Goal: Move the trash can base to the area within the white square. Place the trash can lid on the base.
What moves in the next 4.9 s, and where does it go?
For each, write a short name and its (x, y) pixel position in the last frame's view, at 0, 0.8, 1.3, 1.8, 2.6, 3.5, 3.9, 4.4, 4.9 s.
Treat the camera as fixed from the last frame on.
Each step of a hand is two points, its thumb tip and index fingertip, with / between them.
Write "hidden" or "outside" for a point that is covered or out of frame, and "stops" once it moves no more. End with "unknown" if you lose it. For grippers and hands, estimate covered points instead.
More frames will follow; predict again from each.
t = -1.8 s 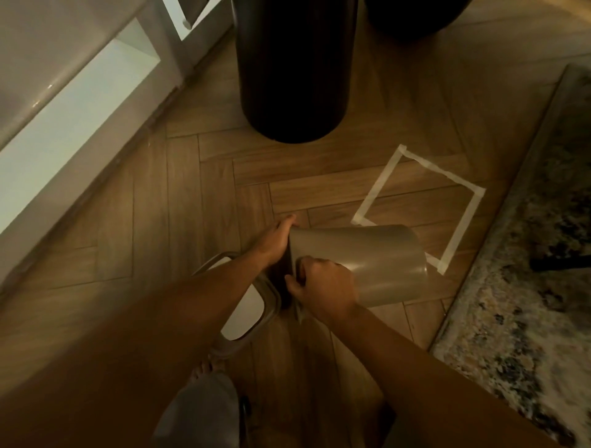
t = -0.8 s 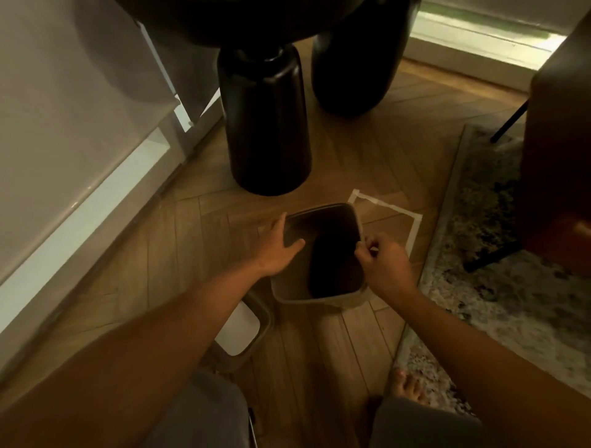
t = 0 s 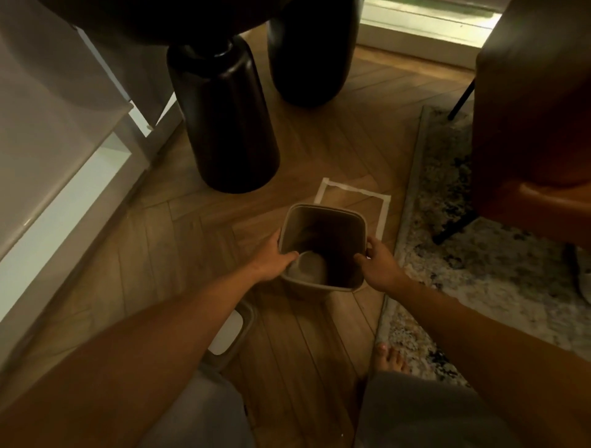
beige trash can base: (323, 249) (343, 271) (340, 276) stops
trash can lid with white swing flap: (226, 333) (226, 333) (226, 333) (226, 333) (222, 326) (227, 252) (261, 212) (312, 228) (362, 185)
left hand: (298, 253)/(290, 230) (310, 260)/(299, 238) (237, 251)/(229, 245) (163, 288)/(161, 290) (172, 314)/(176, 321) (162, 230)/(166, 225) (197, 198)/(203, 195) (277, 190)/(284, 203) (280, 177)/(296, 186)
right hand: (357, 255)/(360, 236) (374, 271)/(381, 248) (311, 226)/(309, 209) (242, 244)/(244, 235) (213, 299)/(218, 298) (235, 246)/(238, 230) (237, 255)/(240, 230) (339, 229)/(327, 217) (430, 171)/(418, 161)

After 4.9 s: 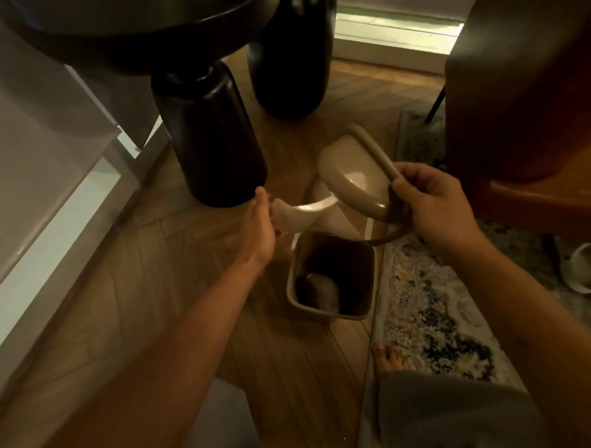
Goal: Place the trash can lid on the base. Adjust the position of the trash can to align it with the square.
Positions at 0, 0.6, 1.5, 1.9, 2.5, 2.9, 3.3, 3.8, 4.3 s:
trash can lid with white swing flap: (342, 192) (335, 207) (322, 238) (327, 249) (333, 262) (334, 264) stops
left hand: (261, 190)/(278, 197) (262, 195)/(276, 202) (293, 247)/(284, 235) (299, 253)/(290, 236) (306, 261)/(298, 236) (306, 266)/(299, 248) (304, 273)/(300, 253) (304, 272)/(298, 259) (304, 270)/(297, 251)
right hand: (396, 176)/(385, 168) (388, 191)/(377, 182) (358, 215)/(356, 223) (362, 229)/(365, 246) (369, 248)/(367, 271) (358, 270)/(365, 281) (356, 279)/(366, 287) (356, 280)/(362, 287) (356, 279)/(364, 274)

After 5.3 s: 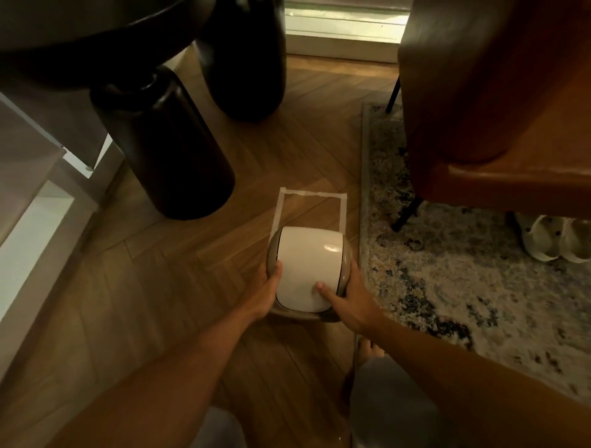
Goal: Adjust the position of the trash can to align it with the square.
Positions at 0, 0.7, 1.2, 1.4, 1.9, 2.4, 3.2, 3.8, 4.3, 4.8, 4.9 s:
beige trash can base: (307, 318) (308, 273) (311, 242) (308, 228) (309, 194) (308, 184) (308, 184) (308, 191) stops
trash can lid with white swing flap: (309, 271) (312, 243) (315, 224) (313, 215) (314, 172) (313, 159) (314, 160) (315, 170) stops
left hand: (282, 258)/(276, 253) (282, 240)/(278, 230) (287, 216)/(282, 215) (287, 205)/(282, 202) (291, 174)/(291, 170) (292, 157)/(284, 150) (294, 185)/(283, 167) (293, 198)/(280, 177) stops
right hand: (318, 284)/(342, 254) (327, 250)/(344, 228) (329, 231)/(346, 212) (328, 219)/(343, 203) (324, 184)/(343, 164) (322, 170)/(339, 152) (323, 188)/(340, 161) (324, 201)/(341, 170) stops

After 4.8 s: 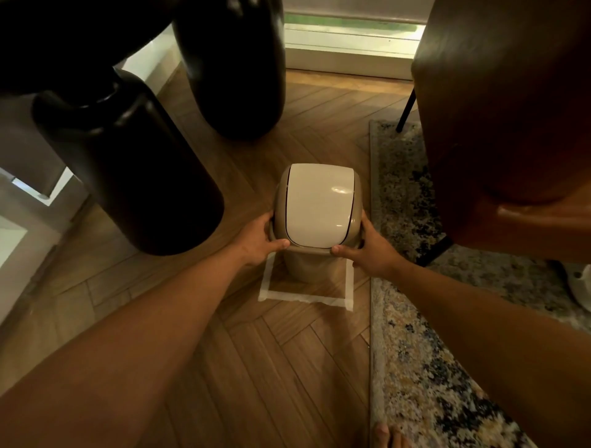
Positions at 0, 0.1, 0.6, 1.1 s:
left hand: (289, 244)/(276, 211) (290, 244)/(277, 212) (290, 244)/(277, 211) (291, 242)/(267, 203)

